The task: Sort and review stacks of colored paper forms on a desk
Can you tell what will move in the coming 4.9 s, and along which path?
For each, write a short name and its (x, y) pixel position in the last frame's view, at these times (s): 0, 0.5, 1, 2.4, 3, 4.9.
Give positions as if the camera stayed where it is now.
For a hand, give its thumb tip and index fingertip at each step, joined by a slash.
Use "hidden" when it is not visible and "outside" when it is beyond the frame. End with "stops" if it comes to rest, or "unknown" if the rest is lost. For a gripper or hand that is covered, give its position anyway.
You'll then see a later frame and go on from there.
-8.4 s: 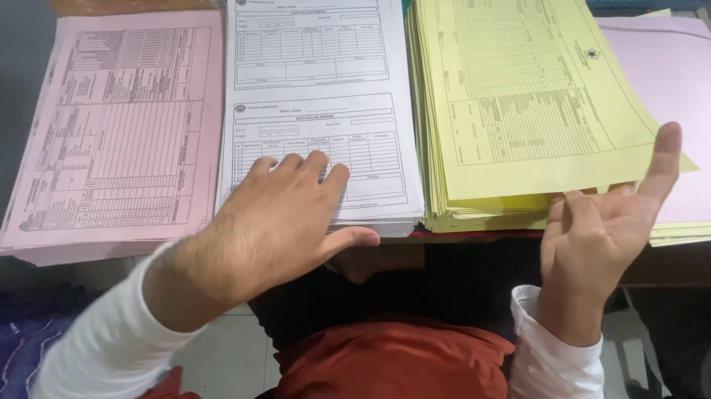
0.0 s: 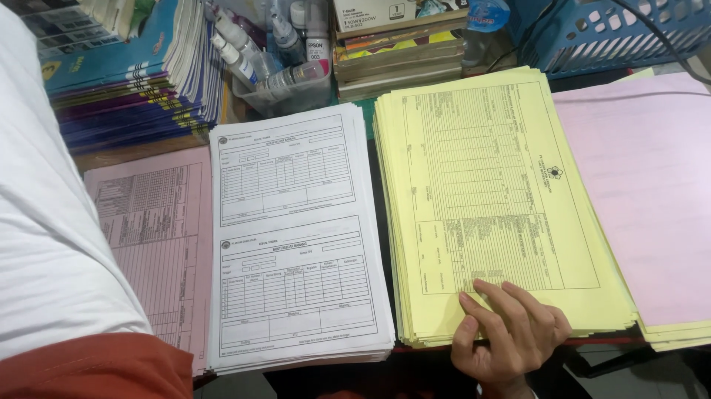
pink paper form: (647, 197) (647, 197) (647, 197) (692, 197) (708, 214) (124, 313)
right hand: (477, 314)/(461, 301) (477, 313)/(459, 301) (476, 316)/(463, 303) (679, 292)/(692, 274) outside unknown

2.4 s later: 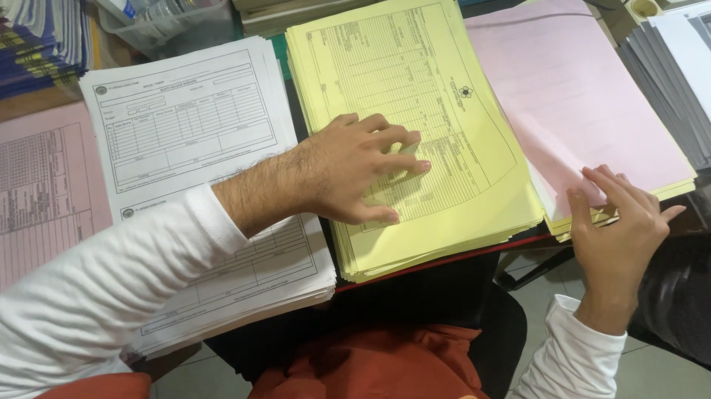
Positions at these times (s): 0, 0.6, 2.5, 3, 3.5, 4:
pink paper form: (578, 102) (590, 118) (71, 257) (60, 246) (44, 246) (27, 231)
left hand: (398, 221)/(430, 166) (398, 221)/(431, 164) outside outside outside (34, 375)/outside
right hand: (572, 192)/(581, 175) (658, 191)/(658, 178) unknown

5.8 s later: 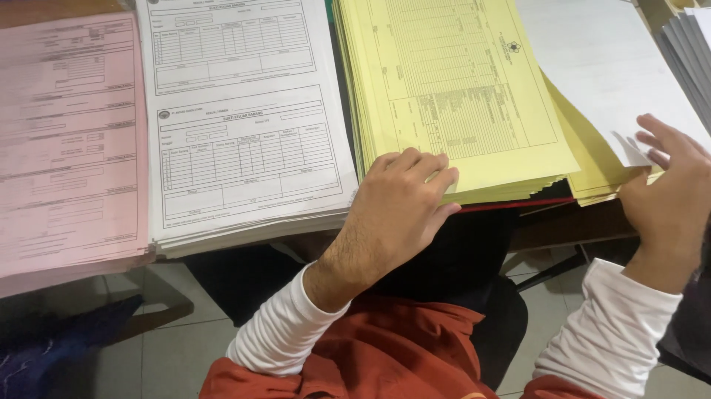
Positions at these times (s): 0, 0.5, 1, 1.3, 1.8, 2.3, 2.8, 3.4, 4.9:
yellow form with dense table: (458, 67) (458, 67) (458, 67) (458, 67) (458, 67) (458, 67) (458, 67) (385, 35) (436, 76)
white paper form: (605, 67) (542, 86) (468, 108) (418, 123) (315, 89) (263, 100) (240, 100) (242, 89) (242, 89)
left hand: (454, 208)/(448, 182) (454, 210)/(440, 185) (459, 228)/(478, 168) (408, 181)/(412, 183) (336, 267)/(326, 291) (187, 213)/(215, 191) (190, 242)/(197, 200) (215, 242)/(195, 195) (409, 184)/(409, 181)

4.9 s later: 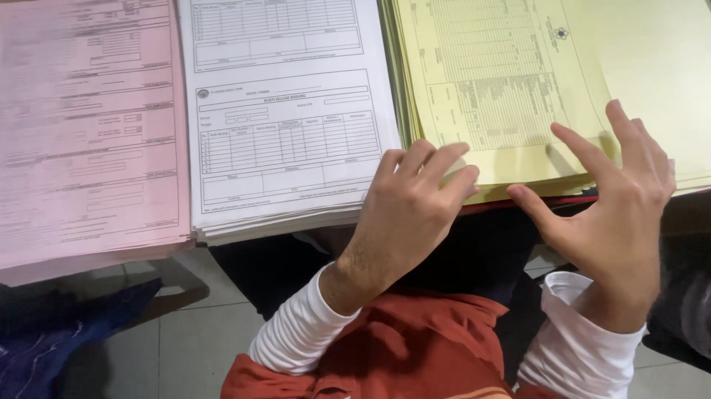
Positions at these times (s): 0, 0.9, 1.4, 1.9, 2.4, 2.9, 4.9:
yellow form with wide columns: (661, 78) (662, 77) (635, 68) (599, 57) (554, 43) (520, 61) (518, 49)
left hand: (464, 177)/(465, 174) (454, 179)/(469, 174) (454, 180)/(469, 177) (485, 193)/(467, 181) (479, 184)/(476, 155) (451, 157)/(470, 150) (504, 5)/outside
right hand: (512, 188)/(554, 130) (654, 161)/(663, 141) unknown

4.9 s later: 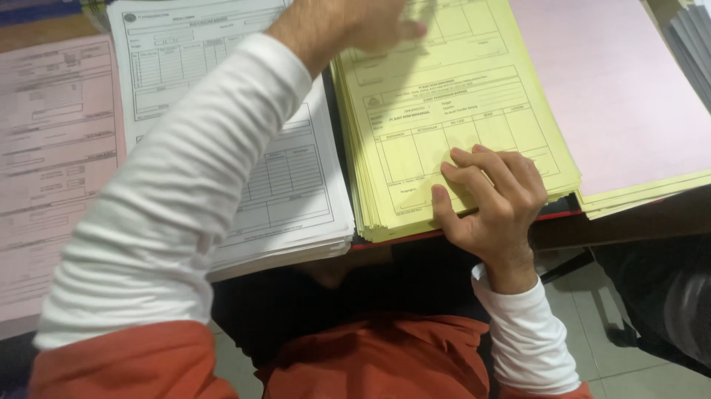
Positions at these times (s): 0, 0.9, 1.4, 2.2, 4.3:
left hand: (430, 30)/(413, 11) (413, 211)/(426, 190) (415, 211)/(424, 190) (416, 212)/(424, 189) (413, 228)/(415, 198)
right hand: (439, 179)/(446, 176) (600, 170)/(617, 158) (616, 162)/(626, 136) (593, 159)/(610, 149) unknown

